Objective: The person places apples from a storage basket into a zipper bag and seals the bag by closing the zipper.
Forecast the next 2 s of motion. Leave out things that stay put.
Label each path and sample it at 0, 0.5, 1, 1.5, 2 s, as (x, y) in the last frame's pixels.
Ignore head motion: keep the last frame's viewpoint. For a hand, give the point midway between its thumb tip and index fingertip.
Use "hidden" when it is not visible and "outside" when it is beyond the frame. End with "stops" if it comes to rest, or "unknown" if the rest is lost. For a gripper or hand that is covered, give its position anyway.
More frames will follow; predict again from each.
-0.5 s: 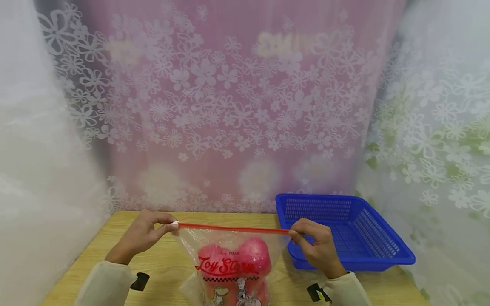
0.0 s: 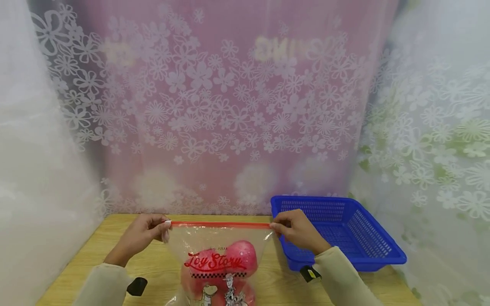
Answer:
clear Toy Story zipper bag of apples: (219, 267) (218, 259) stops
left hand: (179, 226) (186, 217) (193, 217) (197, 215) (203, 216)
right hand: (275, 227) (264, 214) (263, 210) (262, 211) (258, 214)

